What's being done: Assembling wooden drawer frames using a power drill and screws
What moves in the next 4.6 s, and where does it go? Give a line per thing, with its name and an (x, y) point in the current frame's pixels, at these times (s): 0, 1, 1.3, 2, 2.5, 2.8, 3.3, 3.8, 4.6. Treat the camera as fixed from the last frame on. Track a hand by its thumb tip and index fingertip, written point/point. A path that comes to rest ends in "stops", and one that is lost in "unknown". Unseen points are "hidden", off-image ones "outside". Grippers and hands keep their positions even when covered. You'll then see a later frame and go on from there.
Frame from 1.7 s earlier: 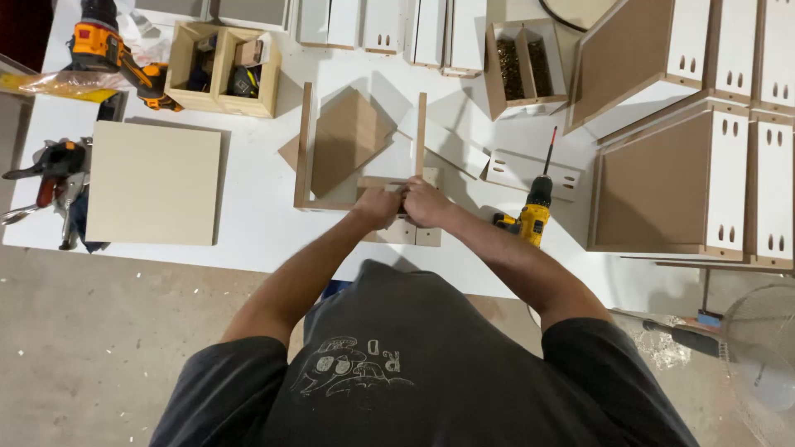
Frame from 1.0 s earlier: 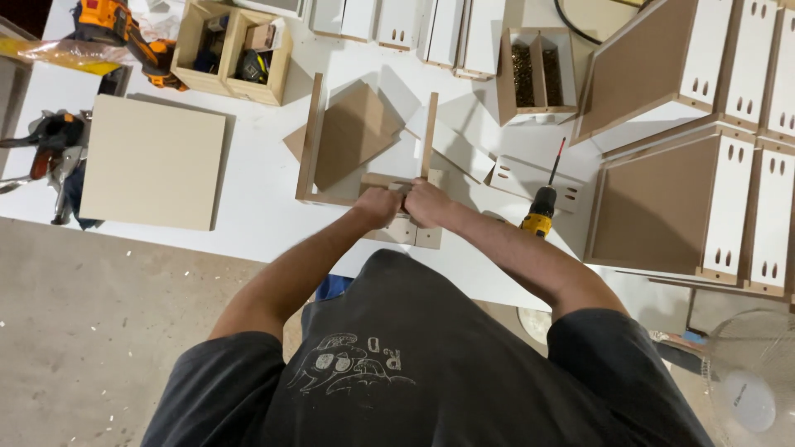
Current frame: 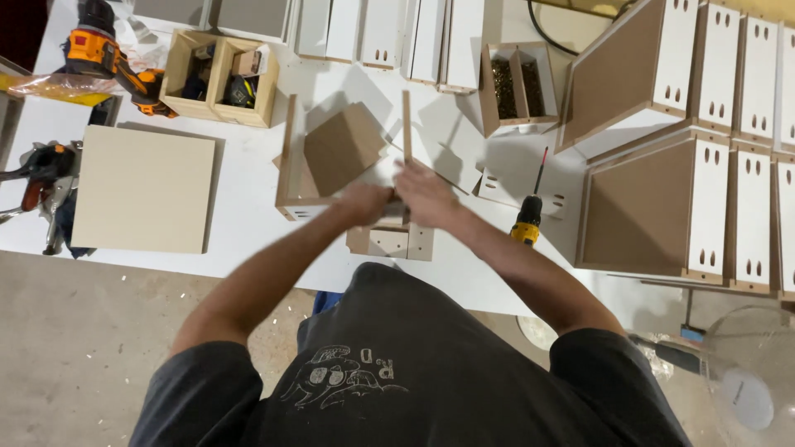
three-sided wooden drawer frame: (348, 168) (377, 199) (383, 207) (397, 143) (398, 121) (369, 145) (356, 158) (361, 150) (362, 155)
left hand: (384, 212)/(381, 208) (419, 205)/(416, 174) (448, 202)/(427, 182) (297, 164)/(312, 115) (253, 78)/(260, 62) (246, 89)/(291, 111) (303, 123)/(301, 112) (315, 116)/(311, 97) (315, 111)/(311, 101)
right hand: (411, 213)/(402, 188) (433, 178)/(460, 120) (436, 152)/(450, 119) (438, 182)/(447, 171) (469, 178)/(460, 166) (463, 187)/(469, 178) (412, 213)/(428, 199) (405, 211)/(414, 199) (407, 213)/(420, 198)

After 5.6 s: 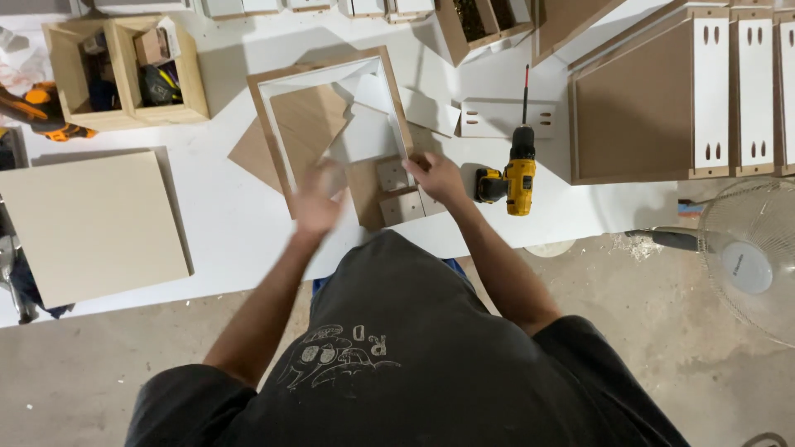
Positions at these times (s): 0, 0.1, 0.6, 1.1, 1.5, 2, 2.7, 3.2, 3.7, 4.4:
white panel with pocket holes: (261, 6) (261, 6) (261, 6) (261, 6) (261, 6) outside outside (265, 239) (271, 308) (347, 231)
left hand: (346, 186)/(332, 161) (398, 213)/(395, 195) (407, 223)/(390, 194) (375, 185)/(363, 162) (316, 28)/(307, 22) outside outside (311, 247)/(298, 240) (220, 286)/(196, 278) (348, 226)/(342, 227)
right hand: (398, 162)/(415, 161) (392, 156)/(418, 149) (400, 141)/(414, 122) (444, 157)/(443, 157) (443, 173)/(440, 182) (437, 177)/(437, 183) (455, 170)/(447, 170) (309, 277)/(295, 244) (323, 307)/(315, 290) (366, 262)/(377, 265)

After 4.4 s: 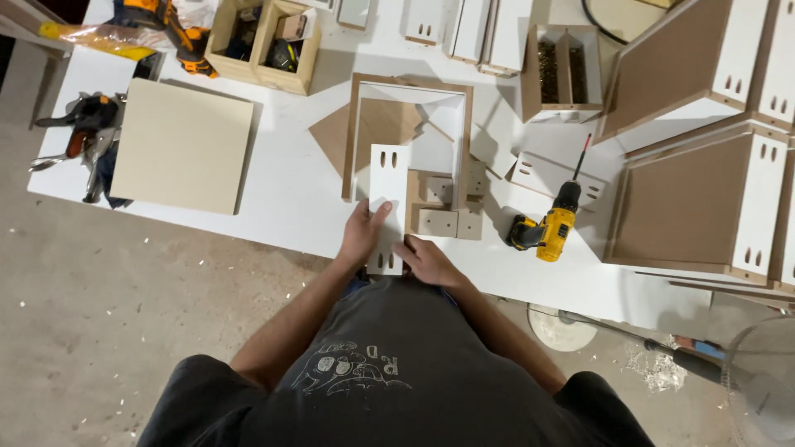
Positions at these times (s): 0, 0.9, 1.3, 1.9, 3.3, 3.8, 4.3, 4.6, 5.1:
white panel with pocket holes: (388, 209) (294, 184) stops
left hand: (391, 202)/(383, 207) (321, 157)/(302, 153) (356, 151)/(345, 134) (357, 136)/(346, 118) (361, 109)/(339, 92) (360, 114)/(354, 108) (362, 163)/(355, 160) (354, 163)/(350, 163) (299, 180)/(255, 171)
right hand: (394, 243)/(402, 253) (457, 164)/(471, 139) (457, 163)/(471, 138) (450, 150)/(472, 132) (448, 114)/(469, 112) (451, 138)/(463, 138) (455, 187)/(467, 188) (453, 185)/(465, 186) (442, 206)/(448, 204)

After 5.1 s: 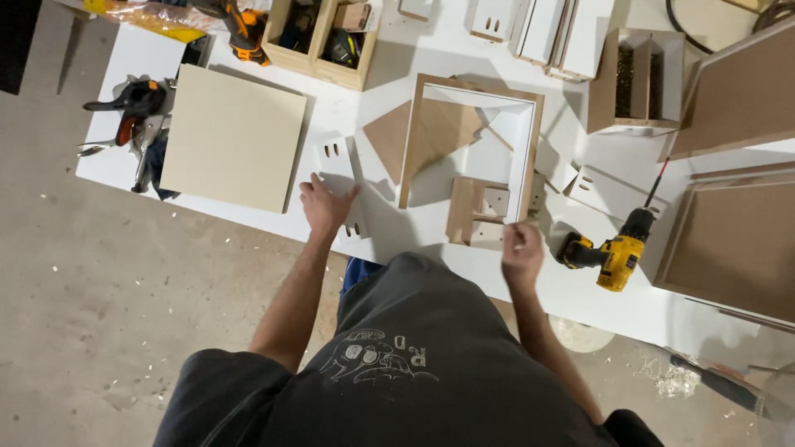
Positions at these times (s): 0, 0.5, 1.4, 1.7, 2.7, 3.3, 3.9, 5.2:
white panel with pocket holes: (340, 187) (370, 191) (448, 201) (446, 209) (458, 216) (463, 221) (454, 214) (454, 214)
yellow cordless drill: (620, 253) (620, 253) (620, 253) (620, 253) (620, 253) (620, 253) (620, 253) (592, 257)
left hand: (358, 189)/(313, 176) (383, 201)/(370, 182) (407, 210)/(397, 187) (406, 210)/(396, 188) (452, 222)/(458, 210) (500, 221)/(490, 221) (553, 151)/(547, 147) (654, 111)/(642, 106)
right hand: (505, 229)/(510, 227) (432, 250)/(428, 233) (474, 212)/(466, 199) (472, 219)/(465, 207) (545, 209)/(550, 202) (512, 221)/(516, 217) (556, 275)/(558, 281) (571, 249)/(571, 245)

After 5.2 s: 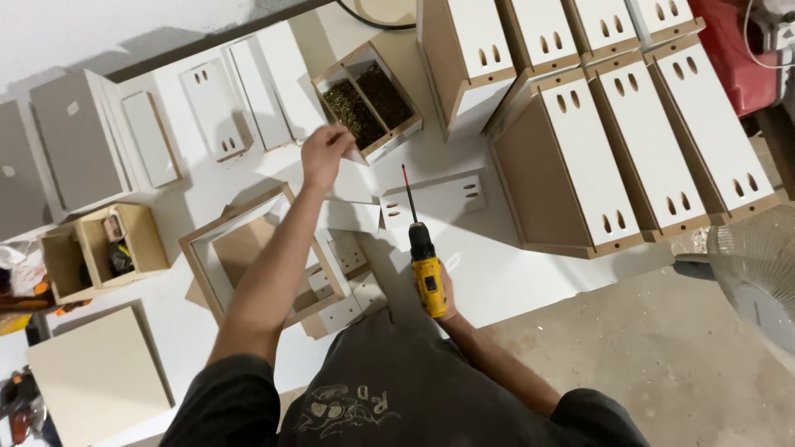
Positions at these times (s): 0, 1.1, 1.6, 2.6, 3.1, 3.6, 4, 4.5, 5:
three-sided wooden drawer frame: (261, 258) (261, 258) (261, 258) (261, 251) (263, 250) (259, 241) (261, 240) (258, 243) (254, 245)
white panel with pocket holes: (304, 313) (304, 313) (304, 313) (291, 304) stops
yellow cordless drill: (427, 273) outside outside (228, 415) (248, 387) (256, 413) (252, 423) (245, 390) (247, 377)
small screw: hidden (231, 322) (259, 325) (307, 320) (329, 303) (353, 317) (364, 321) (327, 303) (325, 293)
left hand: (355, 139)/(350, 138) (225, 320)/(227, 310) (258, 318)/(259, 311) (294, 320)/(322, 282) (306, 319)/(355, 294) stops
right hand: (413, 273)/(424, 261) (290, 416)/(299, 406) (281, 441)/(280, 421) (253, 409)/(253, 409) (268, 387)/(269, 386) (250, 405)/(269, 391) (248, 404)/(267, 398) (262, 389)/(264, 389) (264, 381)/(267, 378)

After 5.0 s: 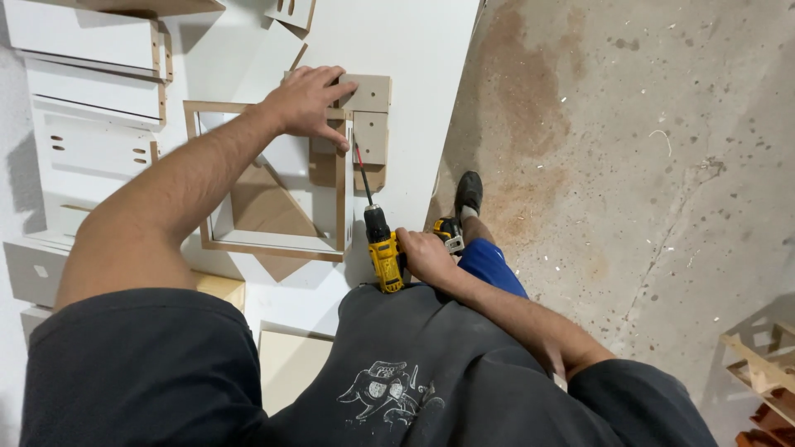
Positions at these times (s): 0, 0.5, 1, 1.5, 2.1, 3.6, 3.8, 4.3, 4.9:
yellow cordless drill: (384, 252) (383, 251) (380, 247) (377, 242) (377, 241) (376, 239) (376, 238) (379, 238) (410, 248)
right hand: (406, 250)/(402, 243) (403, 247)/(400, 240) (401, 244)/(399, 236) (401, 232)/(399, 234) (398, 234)/(398, 234) (398, 235)/(396, 233) (397, 233)/(397, 232) (400, 231)/(400, 228) (413, 262)/(414, 230)

